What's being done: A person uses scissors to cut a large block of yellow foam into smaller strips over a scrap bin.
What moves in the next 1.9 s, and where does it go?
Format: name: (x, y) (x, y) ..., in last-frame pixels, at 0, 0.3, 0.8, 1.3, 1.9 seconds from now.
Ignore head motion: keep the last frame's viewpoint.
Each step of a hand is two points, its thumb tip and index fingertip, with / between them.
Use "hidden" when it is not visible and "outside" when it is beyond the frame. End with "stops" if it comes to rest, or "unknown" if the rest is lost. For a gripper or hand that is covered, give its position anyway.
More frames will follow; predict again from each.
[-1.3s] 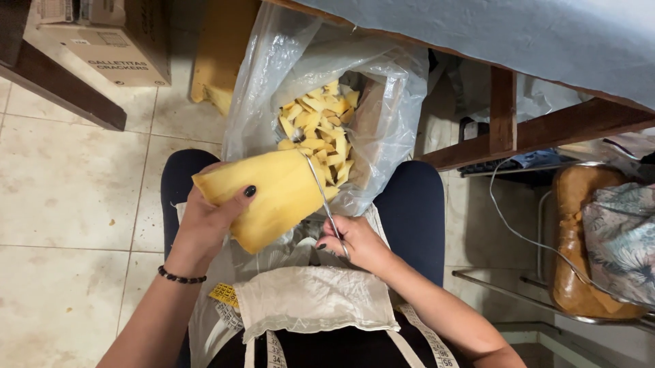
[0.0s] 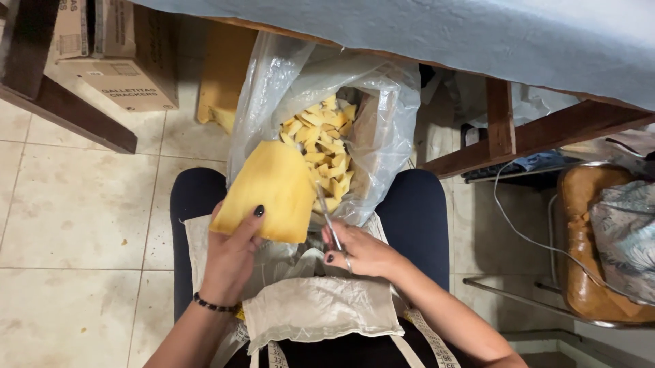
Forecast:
yellow foam block: (266, 193) (278, 192) (272, 208) (272, 209) (264, 209)
left hand: (264, 208)/(242, 196) (277, 208)/(254, 196) (267, 220)/(247, 200) (262, 212)/(250, 198) (250, 201)/(247, 179)
right hand: (323, 257)/(326, 242) (311, 242)/(325, 243) (325, 256)/(334, 237) (326, 243)/(338, 243) (322, 247)/(341, 237)

